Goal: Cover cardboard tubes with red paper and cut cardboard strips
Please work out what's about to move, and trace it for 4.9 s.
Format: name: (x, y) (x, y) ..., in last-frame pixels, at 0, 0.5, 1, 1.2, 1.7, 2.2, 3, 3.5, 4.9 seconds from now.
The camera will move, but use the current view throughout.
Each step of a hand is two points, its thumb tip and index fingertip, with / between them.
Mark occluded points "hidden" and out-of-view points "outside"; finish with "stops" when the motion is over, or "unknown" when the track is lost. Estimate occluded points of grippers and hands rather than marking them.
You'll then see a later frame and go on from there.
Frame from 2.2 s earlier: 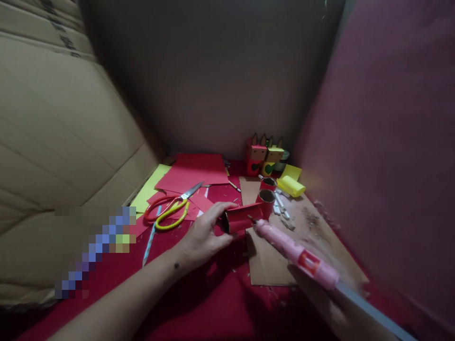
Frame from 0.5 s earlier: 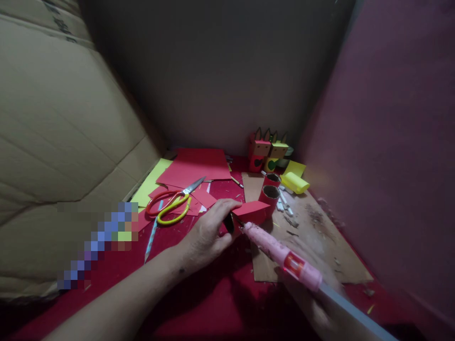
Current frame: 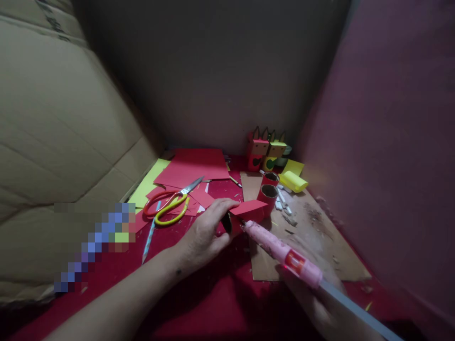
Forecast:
pink hot glue gun: (290, 259) (293, 256) (296, 254) (299, 253) (303, 249) (306, 249) (309, 249) (306, 253) (298, 266)

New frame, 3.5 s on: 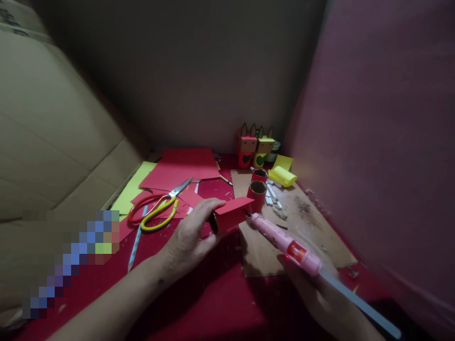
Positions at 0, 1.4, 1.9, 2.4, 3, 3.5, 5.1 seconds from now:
pink hot glue gun: (291, 248) (284, 261) (275, 271) (321, 221) (325, 227) (325, 227) (348, 234)
red paper-covered cardboard tube: (232, 215) (232, 216) (233, 216) (231, 214) (235, 222) (237, 226) (233, 222)
left hand: (222, 228)/(229, 205) (225, 229)/(229, 207) (224, 230)/(229, 206) (225, 232)/(225, 204) (233, 241)/(232, 214) (229, 241)/(230, 213) (226, 235)/(231, 210)
right hand: (284, 256)/(267, 227) (277, 272)/(265, 238) (272, 278)/(258, 247) (324, 232)/(322, 212) (257, 252)/(256, 192) (247, 244)/(244, 211) (335, 248)/(318, 242)

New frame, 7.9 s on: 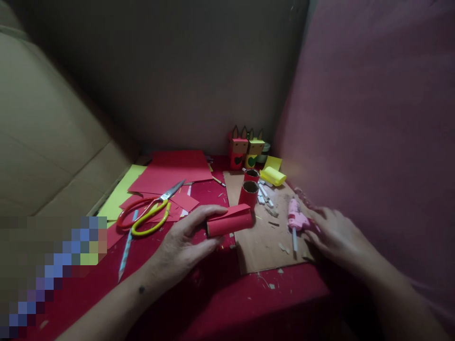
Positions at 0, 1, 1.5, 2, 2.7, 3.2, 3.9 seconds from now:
red paper-covered cardboard tube: (230, 223) (233, 231) (232, 232) (233, 231) (217, 206) (215, 206) (221, 208)
left hand: (220, 237)/(225, 211) (223, 246)/(233, 222) (222, 248)/(234, 222) (220, 243)/(237, 227) (199, 205)/(196, 220) (199, 206)/(199, 216) (208, 211)/(214, 208)

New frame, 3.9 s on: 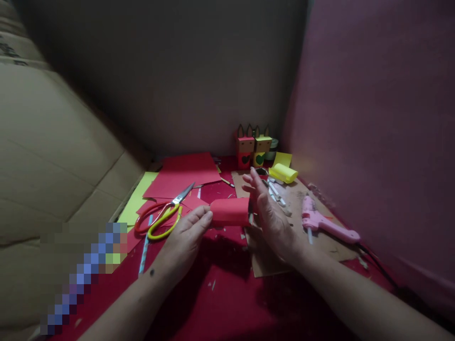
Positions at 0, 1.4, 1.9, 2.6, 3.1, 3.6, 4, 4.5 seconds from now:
red paper-covered cardboard tube: (230, 211) (229, 215) (233, 216) (205, 202) (211, 207) (210, 201) (209, 201) (216, 199)
left hand: (217, 215)/(223, 211) (216, 215)/(220, 199) (223, 223)/(224, 201) (192, 200)/(196, 203) (201, 204)/(205, 205) (198, 203)/(202, 206) (198, 205)/(204, 207) (206, 209)/(206, 202)
right hand: (258, 198)/(250, 172) (230, 225)/(226, 204) (233, 227)/(230, 205) (241, 217)/(245, 225) (219, 215)/(222, 217) (224, 203)/(228, 208) (227, 206)/(221, 203) (224, 208)/(219, 205)

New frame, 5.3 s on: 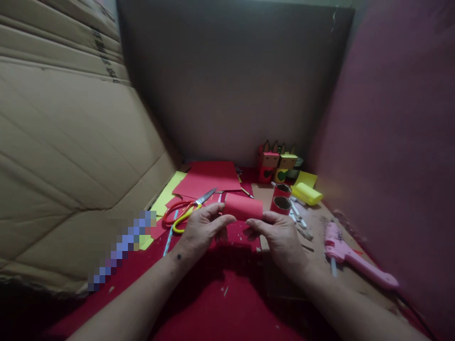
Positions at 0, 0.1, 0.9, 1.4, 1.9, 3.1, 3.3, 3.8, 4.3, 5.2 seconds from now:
red paper-covered cardboard tube: (243, 207) (237, 205) (223, 200) (224, 206) (242, 220) (244, 232) (241, 230) (235, 229) (240, 226) (246, 229)
left hand: (232, 214)/(229, 220) (227, 209)/(224, 214) (215, 205)/(214, 206) (221, 215)/(220, 215) (229, 227)/(232, 223) (242, 236)/(252, 215) (243, 236)/(252, 210) (218, 207)/(225, 196) (218, 204)/(220, 196) (240, 218)/(238, 201)
right hand: (245, 221)/(245, 220) (246, 220)/(245, 216) (247, 220)/(245, 227) (250, 219)/(252, 237) (231, 239)/(237, 210) (230, 247)/(233, 219) (230, 246)/(231, 219) (223, 247)/(235, 210) (234, 241)/(237, 207) (249, 227)/(233, 214)

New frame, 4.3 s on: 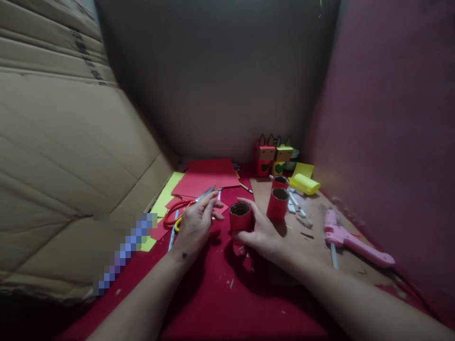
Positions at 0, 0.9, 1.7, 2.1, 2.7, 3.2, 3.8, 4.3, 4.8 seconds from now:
red paper-covered cardboard tube: (240, 220) (246, 222) (247, 216) (247, 215) (248, 216) (239, 222) (227, 214) (226, 224) (226, 223)
red paper-covered cardboard tube: (277, 204) (277, 204) (277, 204) (277, 204) (277, 204) (277, 204) (277, 205) (246, 220) (246, 219)
left hand: (217, 200)/(219, 193) (240, 212)/(237, 196) (254, 239)/(231, 192) (252, 236)/(239, 197) (248, 242)/(243, 194) (245, 235)/(243, 202) (235, 221)/(230, 194) (227, 238)/(234, 205) (232, 240)/(231, 201)
right hand: (236, 235)/(237, 202) (249, 220)/(232, 209) (248, 210)/(233, 207) (249, 208)/(235, 208) (239, 231)/(241, 195) (242, 242)/(235, 202) (274, 203)/(276, 183) (244, 234)/(240, 194) (246, 235)/(242, 191)

